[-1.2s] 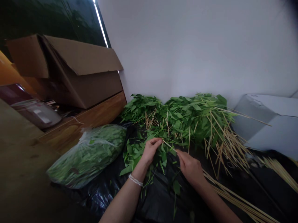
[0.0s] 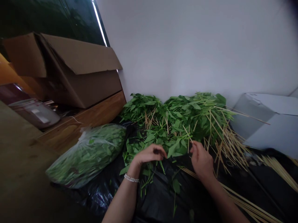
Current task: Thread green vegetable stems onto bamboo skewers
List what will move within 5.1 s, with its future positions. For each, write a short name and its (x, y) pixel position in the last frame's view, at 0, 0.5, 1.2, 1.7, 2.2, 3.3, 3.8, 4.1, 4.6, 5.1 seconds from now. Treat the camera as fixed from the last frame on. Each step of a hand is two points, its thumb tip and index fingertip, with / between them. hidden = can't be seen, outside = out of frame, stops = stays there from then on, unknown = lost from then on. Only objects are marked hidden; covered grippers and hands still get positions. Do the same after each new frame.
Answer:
bamboo skewer with leafy stems: (189, 136) (188, 136) (170, 145) (170, 145) (170, 145) (171, 146) (171, 147) (171, 148) (190, 135) (192, 135)
leafy green stem: hidden (168, 165) (159, 146) (158, 147) (159, 148) (160, 149) (162, 151) (165, 153) hidden hidden
leafy green stem: hidden hidden hidden hidden hidden hidden hidden hidden (175, 163) (172, 154)
left hand: (164, 158)/(168, 157) (166, 163)/(168, 162) (161, 140)/(160, 137) (160, 140)/(160, 138) (160, 139)/(160, 138) (163, 141)/(162, 140) (165, 143)/(164, 143) (169, 146)/(168, 145) (184, 169)/(182, 163) (175, 154)/(176, 154)
right hand: (194, 147)/(190, 143) (193, 146)/(190, 143) (181, 155)/(175, 150) (181, 155)/(175, 149) (180, 155)/(175, 150) (181, 155)/(176, 149) (180, 155)/(175, 150) (181, 155)/(175, 149) (195, 146)/(192, 142) (196, 146)/(192, 142)

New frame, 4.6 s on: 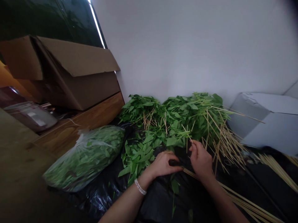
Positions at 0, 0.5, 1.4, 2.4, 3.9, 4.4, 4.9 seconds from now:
bamboo skewer with leafy stems: (188, 135) (190, 135) (169, 146) (169, 147) (190, 136) (184, 138) (183, 139)
leafy green stem: (174, 163) (171, 154) (158, 148) (159, 152) hidden hidden hidden
left hand: (183, 169)/(180, 164) (173, 155)/(175, 154) (160, 140)/(161, 139) (162, 142)/(161, 141) (158, 138)/(159, 140) (134, 130)/(135, 133) (139, 191)/(141, 190)
right hand: (193, 146)/(190, 142) (194, 146)/(191, 142) (180, 154)/(174, 149) (179, 156)/(173, 151) (194, 146)/(190, 143) (190, 148)/(188, 144) (189, 148)/(186, 145)

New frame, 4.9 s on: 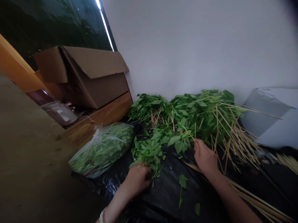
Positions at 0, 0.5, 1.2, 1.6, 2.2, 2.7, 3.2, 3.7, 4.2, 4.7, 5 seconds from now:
bamboo skewer with leafy stems: (191, 135) (191, 136) (178, 140) (176, 142) (176, 142) (176, 142) (177, 143) (178, 141) (204, 132) (196, 133) (176, 141)
leafy green stem: hidden (155, 151) (162, 137) (163, 141) (164, 142) (165, 143) (166, 144) (168, 144) hidden hidden hidden
left hand: (148, 181)/(150, 180) (159, 142)/(161, 142) (163, 134)/(161, 132) (165, 135)/(166, 134) (167, 137)/(169, 136) (167, 137)/(169, 136) (168, 138)/(167, 138) (168, 138)/(168, 137) (161, 134)/(161, 135) (164, 138)/(162, 139) (161, 134)/(160, 135)
right hand: (197, 145)/(194, 141) (196, 144)/(193, 141) (188, 149)/(183, 145) (186, 151)/(181, 146) (187, 151)/(181, 146) (187, 152)/(181, 147) (187, 152)/(181, 147) (189, 150)/(183, 145) (206, 143)/(203, 139) (200, 145)/(196, 141) (187, 151)/(181, 147)

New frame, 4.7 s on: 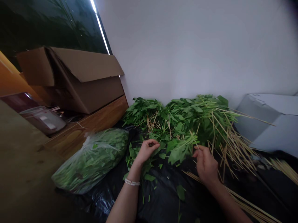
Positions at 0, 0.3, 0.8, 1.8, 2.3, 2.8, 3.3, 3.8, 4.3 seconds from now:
bamboo skewer with leafy stems: (194, 140) (174, 148) (173, 152) (173, 153) (173, 153) (183, 143) stops
leafy green stem: hidden hidden hidden hidden hidden hidden (147, 160) (149, 149) (153, 143)
left hand: (161, 145)/(159, 146) (158, 141)/(157, 141) (160, 142)/(160, 143) (164, 146)/(163, 142) (166, 149)/(165, 138) (155, 146)/(156, 143) (151, 162)/(156, 161) (155, 151)/(155, 150) (144, 136)/(146, 136)
right hand: (198, 152)/(194, 148) (185, 159)/(179, 155) (183, 161)/(176, 156) (184, 161)/(177, 157) (183, 162)/(176, 158) (192, 154)/(188, 149) (192, 153)/(188, 149) (193, 153)/(189, 149) (191, 154)/(187, 150)

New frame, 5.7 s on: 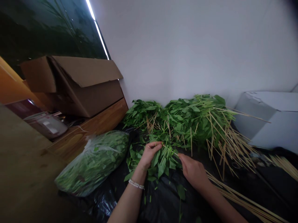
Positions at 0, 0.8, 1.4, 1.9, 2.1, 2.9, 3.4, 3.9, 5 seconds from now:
bamboo skewer with leafy stems: (173, 152) (173, 152) (173, 152) (184, 134) (186, 134) (172, 134) (167, 116) (169, 120) (169, 122)
leafy green stem: (158, 156) (160, 157) (162, 161) hidden hidden hidden hidden hidden hidden
left hand: (163, 145)/(163, 143) (164, 147)/(163, 145) (169, 153)/(168, 147) unknown
right hand: (182, 160)/(177, 157) (182, 161)/(176, 156) (181, 159)/(176, 156) (191, 151)/(188, 149) (192, 150)/(189, 147) (183, 156)/(178, 155) (178, 158)/(175, 154) (185, 154)/(182, 149) (206, 143)/(202, 139)

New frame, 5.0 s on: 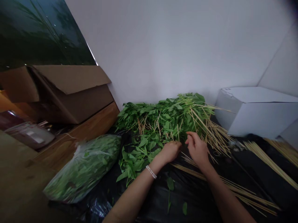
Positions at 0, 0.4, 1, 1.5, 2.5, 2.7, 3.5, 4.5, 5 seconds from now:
bare bamboo skewer: hidden (170, 145) (158, 167) (158, 158) (162, 146) (163, 146) (162, 146) (164, 145) (165, 141)
leafy green stem: hidden hidden hidden hidden hidden hidden hidden (156, 161) (151, 148)
left hand: (180, 150)/(182, 150) (164, 140)/(163, 139) (135, 155)/(135, 155) (127, 185)/(127, 185) (148, 151)/(150, 151) (142, 145)/(145, 141) (141, 148)/(143, 145) (158, 162)/(161, 161) (150, 140)/(150, 139)
right hand: (188, 137)/(186, 134) (176, 147)/(173, 149) (165, 167)/(167, 168) (166, 159)/(167, 162) (170, 152)/(169, 153) (170, 151)/(169, 152) (170, 151)/(169, 153) (171, 150)/(170, 152) (173, 149)/(171, 148)

